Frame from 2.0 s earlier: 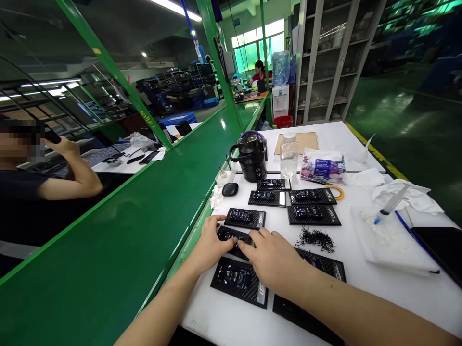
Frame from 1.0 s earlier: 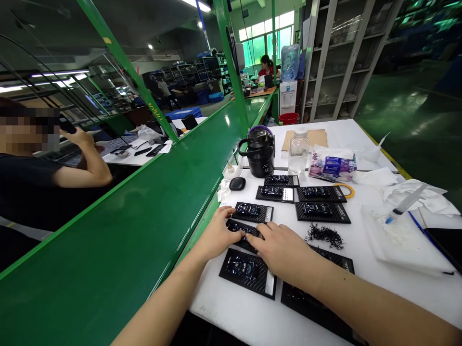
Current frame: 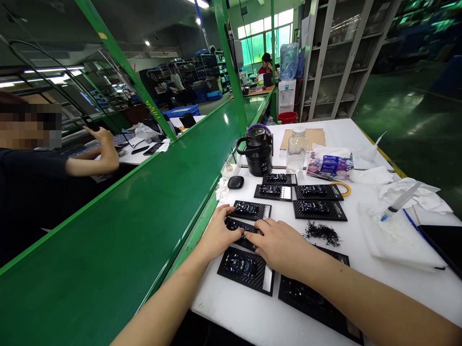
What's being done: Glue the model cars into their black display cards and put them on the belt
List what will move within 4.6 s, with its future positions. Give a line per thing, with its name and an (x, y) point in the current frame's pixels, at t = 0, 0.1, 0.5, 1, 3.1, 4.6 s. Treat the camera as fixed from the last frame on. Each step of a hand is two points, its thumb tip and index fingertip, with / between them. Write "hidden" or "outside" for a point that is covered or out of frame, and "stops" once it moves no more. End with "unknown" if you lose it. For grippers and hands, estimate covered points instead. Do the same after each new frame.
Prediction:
model car on black display card: (243, 232) (243, 232) (243, 234) (243, 234) hidden (119, 231)
right hand: (258, 248)/(246, 236) (258, 248)/(247, 236) (261, 250)/(246, 236) (262, 249)/(247, 236) (286, 235)/(287, 235) (273, 202)/(274, 207)

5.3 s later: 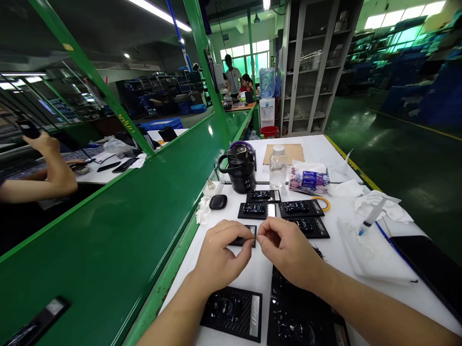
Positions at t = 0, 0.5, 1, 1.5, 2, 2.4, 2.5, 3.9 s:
model car on black display card: (240, 236) (240, 236) (240, 236) (240, 236) (240, 236) (240, 236) (240, 236) (229, 258)
tiny black plastic part: (256, 236) (254, 252) (256, 253) (254, 238) (255, 238) (255, 237) (254, 237) hidden
left hand: (250, 239)/(255, 243) (252, 253)/(248, 258) (253, 252)/(249, 257) (247, 243)/(254, 241) (248, 239)/(256, 241) (248, 240)/(255, 241) (249, 241)/(256, 242) (224, 252)/(228, 255)
right hand: (261, 240)/(261, 244) (262, 256)/(261, 263) (262, 255)/(263, 263) (255, 238)/(261, 246) (256, 240)/(264, 246) (257, 240)/(265, 245) (256, 241)/(263, 246) (244, 278)/(241, 264)

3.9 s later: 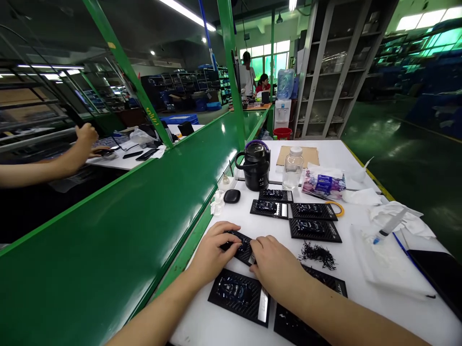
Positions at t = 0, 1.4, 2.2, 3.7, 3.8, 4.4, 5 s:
left hand: (237, 241)/(241, 244) (237, 238)/(235, 225) (237, 241)/(236, 227) (239, 241)/(236, 220) (238, 239)/(235, 220) (238, 242)/(237, 227) (238, 241)/(233, 230)
right hand: (254, 267)/(251, 254) (255, 264)/(243, 243) (257, 264)/(243, 245) stops

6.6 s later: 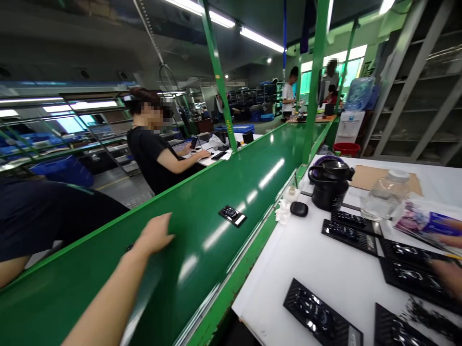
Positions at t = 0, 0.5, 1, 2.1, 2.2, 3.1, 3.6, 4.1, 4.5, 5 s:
model car on black display card: (232, 215) (236, 211) hidden (400, 275) (400, 275) (399, 276) (375, 266) (337, 252) (343, 257) (343, 257)
model car on black display card: (321, 317) (321, 317) (321, 317) (321, 317) (321, 317) (321, 317) (321, 317) (321, 317) (321, 317) (329, 308)
left hand: (185, 234)/(180, 221) (245, 212)/(240, 199) unknown

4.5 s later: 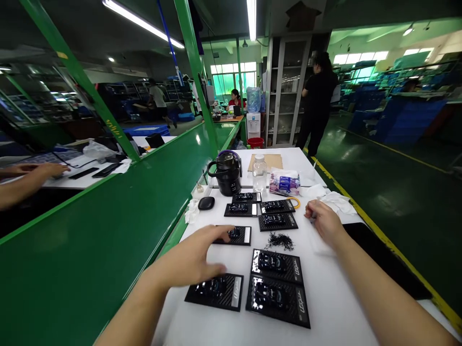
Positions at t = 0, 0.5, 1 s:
model car on black display card: (214, 290) (218, 284) (226, 262)
glue syringe with blue tip: (314, 217) (322, 207) hidden
left hand: (222, 266)/(232, 227) (202, 299)/(215, 245) (214, 274)/(223, 222)
right hand: (308, 198)/(306, 203) (316, 203)/(326, 192) (302, 228)/(298, 230)

